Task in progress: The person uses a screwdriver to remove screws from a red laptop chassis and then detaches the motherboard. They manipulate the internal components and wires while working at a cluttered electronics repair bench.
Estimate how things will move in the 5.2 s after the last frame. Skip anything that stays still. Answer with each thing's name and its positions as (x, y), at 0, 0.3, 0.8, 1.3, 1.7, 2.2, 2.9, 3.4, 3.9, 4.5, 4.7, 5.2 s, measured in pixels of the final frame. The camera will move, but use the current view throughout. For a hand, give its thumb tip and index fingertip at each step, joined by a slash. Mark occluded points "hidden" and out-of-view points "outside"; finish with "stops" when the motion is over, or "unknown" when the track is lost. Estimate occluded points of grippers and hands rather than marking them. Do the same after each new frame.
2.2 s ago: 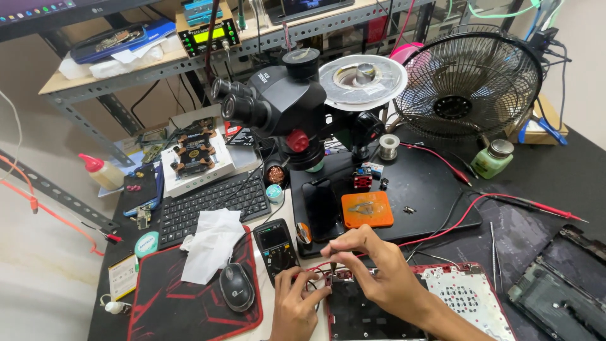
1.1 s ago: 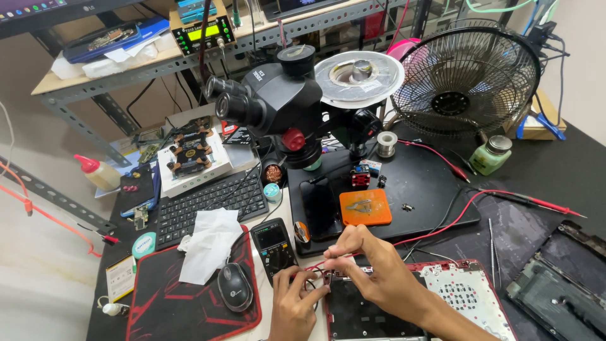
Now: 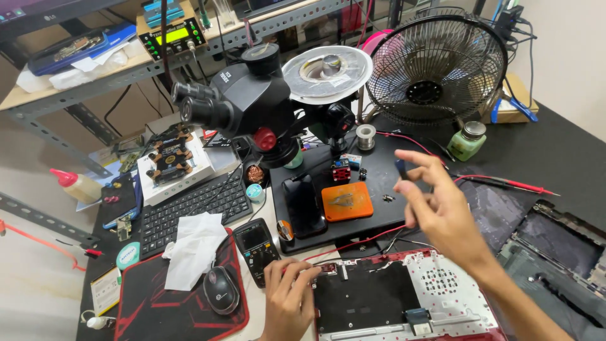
black precision screwdriver with blue cap: (401, 170) (404, 194) (422, 195) (419, 200) (440, 201) (473, 199) (481, 216) (480, 216) (485, 214) (460, 206) (457, 205) (449, 206)
red laptop chassis: (402, 305) (424, 272) stops
small metal bracket: (388, 198) (388, 198) (389, 197) (389, 197) (410, 197) (430, 203) (435, 218) (433, 220) (435, 212) (417, 208) (414, 206) (412, 203)
left hand: (306, 284)/(316, 269) (378, 226)/(382, 209) (380, 207)/(387, 195) (393, 203)/(391, 198) (403, 200)/(407, 191) (425, 208)/(419, 193) (429, 218)/(431, 217) (430, 218)/(419, 210) (433, 217)/(433, 194) (416, 211)/(416, 204) (414, 208)/(413, 202) (412, 206)/(410, 202)
right hand: (397, 191)/(395, 159) (408, 197)/(402, 181) (409, 200)/(412, 192) (405, 204)/(408, 199) (422, 205)/(417, 204) (448, 207)/(441, 204) (451, 230)/(446, 220) (445, 233)/(447, 222) (447, 229)/(451, 217) (427, 216)/(428, 209) (423, 213)/(425, 208) (421, 210)/(423, 209)

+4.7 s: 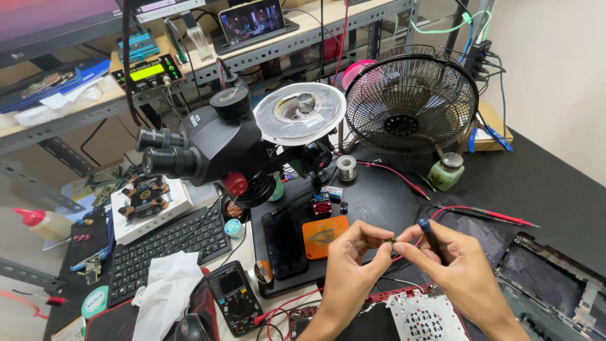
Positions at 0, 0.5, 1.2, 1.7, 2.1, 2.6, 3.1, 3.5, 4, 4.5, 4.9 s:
black precision screwdriver with blue cap: (433, 241) (426, 241) (438, 223) (426, 229) (424, 234) (425, 235) (454, 209) (471, 203) (469, 204) (479, 203) (490, 251)
red laptop chassis: (395, 319) (395, 319) (395, 319) (395, 319) (395, 319) (395, 319) (395, 319) (395, 319) (395, 319) (395, 319) outside
small metal bracket: (391, 242) (389, 238) (377, 230) (370, 225) stops
left hand: (391, 245)/(390, 239) (389, 241)/(387, 237) (372, 229)/(372, 222) (380, 230)/(377, 219) (392, 234)/(399, 242) (392, 241)/(396, 242) (384, 234)/(384, 230) (382, 233)/(381, 227) (379, 231)/(381, 226) (391, 238)/(390, 226) (416, 280)/(420, 270)
right hand: (400, 249)/(402, 243) (398, 245)/(401, 244) (413, 229)/(419, 231) (403, 236)/(408, 236) (399, 238)/(403, 235) (401, 242)/(408, 234) (449, 215)/(448, 192) (488, 199)/(495, 184) (488, 199)/(495, 184) (496, 202)/(521, 178) (498, 257)/(528, 232)

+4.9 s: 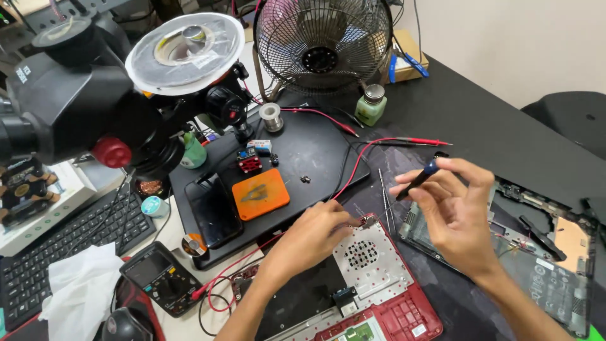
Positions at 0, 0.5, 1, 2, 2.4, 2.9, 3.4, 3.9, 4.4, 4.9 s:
black precision screwdriver with blue cap: (409, 188) (399, 188) (396, 190) (393, 200) (387, 200) (392, 201) (391, 200) (399, 171) (325, 177) (302, 174)
red laptop chassis: (341, 294) (342, 292) (326, 286) (326, 290) (327, 290) (327, 292) (328, 289) (328, 289) (324, 290) (343, 292)
left hand: (349, 230)/(353, 218) (338, 240)/(362, 230) (355, 250)/(371, 228) (354, 253)/(372, 231) (355, 253)/(373, 231) (354, 252)/(372, 230) (354, 252)/(371, 230) (353, 257)/(365, 234) (332, 243)/(331, 219) (337, 247)/(338, 225)
right hand: (417, 192)/(441, 162) (405, 195)/(418, 167) (401, 199)/(416, 168) (397, 195)/(411, 175) (395, 194)/(407, 174) (397, 195)/(410, 176) (399, 198)/(406, 181) (407, 179)/(417, 149) (345, 206)/(329, 193) (359, 212)/(341, 186)

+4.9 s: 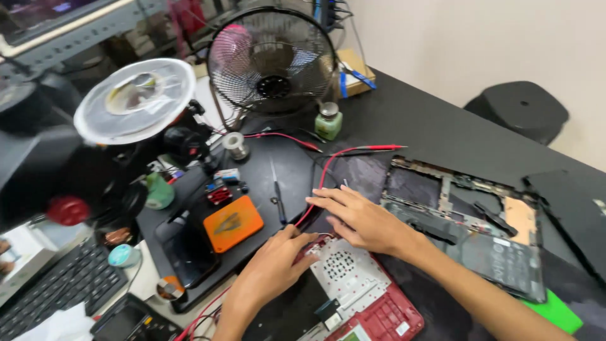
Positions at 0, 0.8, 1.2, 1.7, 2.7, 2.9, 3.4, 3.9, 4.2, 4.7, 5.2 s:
red laptop chassis: (327, 305) (314, 291) (314, 293) (309, 304) (300, 284) stops
black laptop speaker with connector wire: (432, 231) (405, 228) (384, 238) (364, 242) (354, 219) (352, 223) (360, 215) (366, 213) (375, 243) (379, 234) (376, 231)
black laptop speaker: (495, 219) (495, 219) (495, 219) (495, 219) (495, 219) (495, 219) (495, 219) (495, 219) (495, 219) (495, 219) (485, 211)
left hand: (317, 260)/(315, 238) (339, 259)/(337, 234) (287, 288)/(277, 268) (244, 333)/(231, 311) (230, 293)/(230, 278) (232, 289)/(231, 276) (240, 295)/(242, 280) (288, 280)/(283, 255) (377, 261)/(363, 229) (377, 235)/(373, 213) (371, 232)/(366, 214)
right hand: (333, 222)/(311, 200) (408, 238)/(404, 216) (391, 237)/(388, 233) (377, 243)/(371, 240) (364, 220)/(358, 219) (361, 219)/(357, 217) (370, 214)/(368, 206) (371, 212)/(369, 200) (380, 226)/(380, 216) (466, 201)/(462, 186) (483, 220)/(478, 199)

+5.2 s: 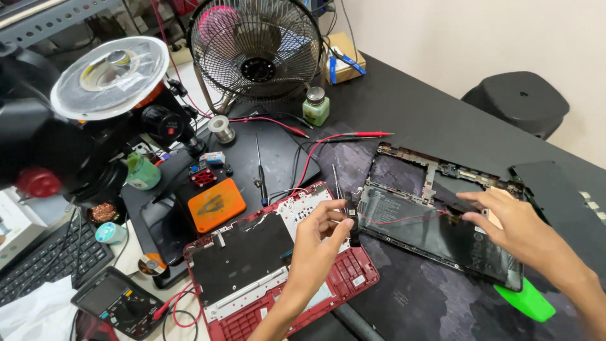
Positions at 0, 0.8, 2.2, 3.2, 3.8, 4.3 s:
red laptop chassis: (279, 264) (279, 264) (279, 264) (279, 264) (279, 279) (277, 266)
black laptop speaker with connector wire: (352, 221) (251, 282) outside outside (210, 336) (212, 320)
black laptop speaker: (458, 204) (403, 219) (353, 248) (347, 257) (341, 279) (341, 279)
left hand: (350, 222)/(347, 204) (259, 280)/(256, 257) outside/(198, 317) (216, 340)/(207, 316) (216, 321)/(213, 311) (216, 301)/(208, 297)
right hand: (465, 215)/(462, 194) (410, 232)/(412, 214) (370, 261)/(366, 229) (370, 268)/(366, 232) (348, 246)/(350, 226) (331, 198)/(337, 177)

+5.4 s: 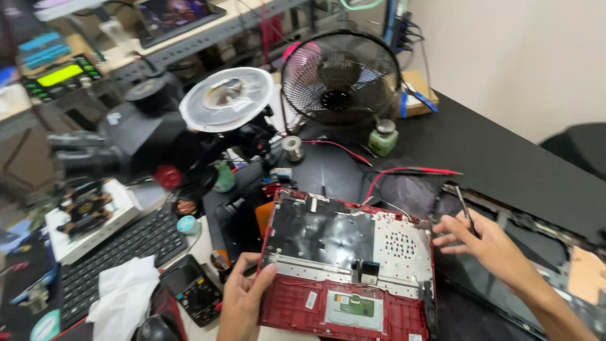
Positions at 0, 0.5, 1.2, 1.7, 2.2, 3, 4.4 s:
red laptop chassis: (348, 267) (433, 270) (475, 276) (466, 266) (452, 254) (429, 240) (434, 242)
black laptop speaker with connector wire: hidden hidden hidden (374, 251) (374, 251) hidden (352, 250)
metal tweezers: (467, 211) (573, 256) hidden hidden (585, 241) (563, 211) (431, 242)
left hand: (271, 267)/(268, 260) (344, 245)/(342, 238) (391, 257)/(388, 245) (396, 270)/(379, 226) (383, 269)/(377, 229) (373, 281)/(358, 226) (363, 284)/(370, 244)
right hand: (452, 219)/(446, 228) (545, 267)/(565, 279) (561, 273)/(554, 279) (552, 262)/(552, 263) (548, 244)/(565, 262) (529, 218)/(545, 223) (422, 255)/(419, 242)

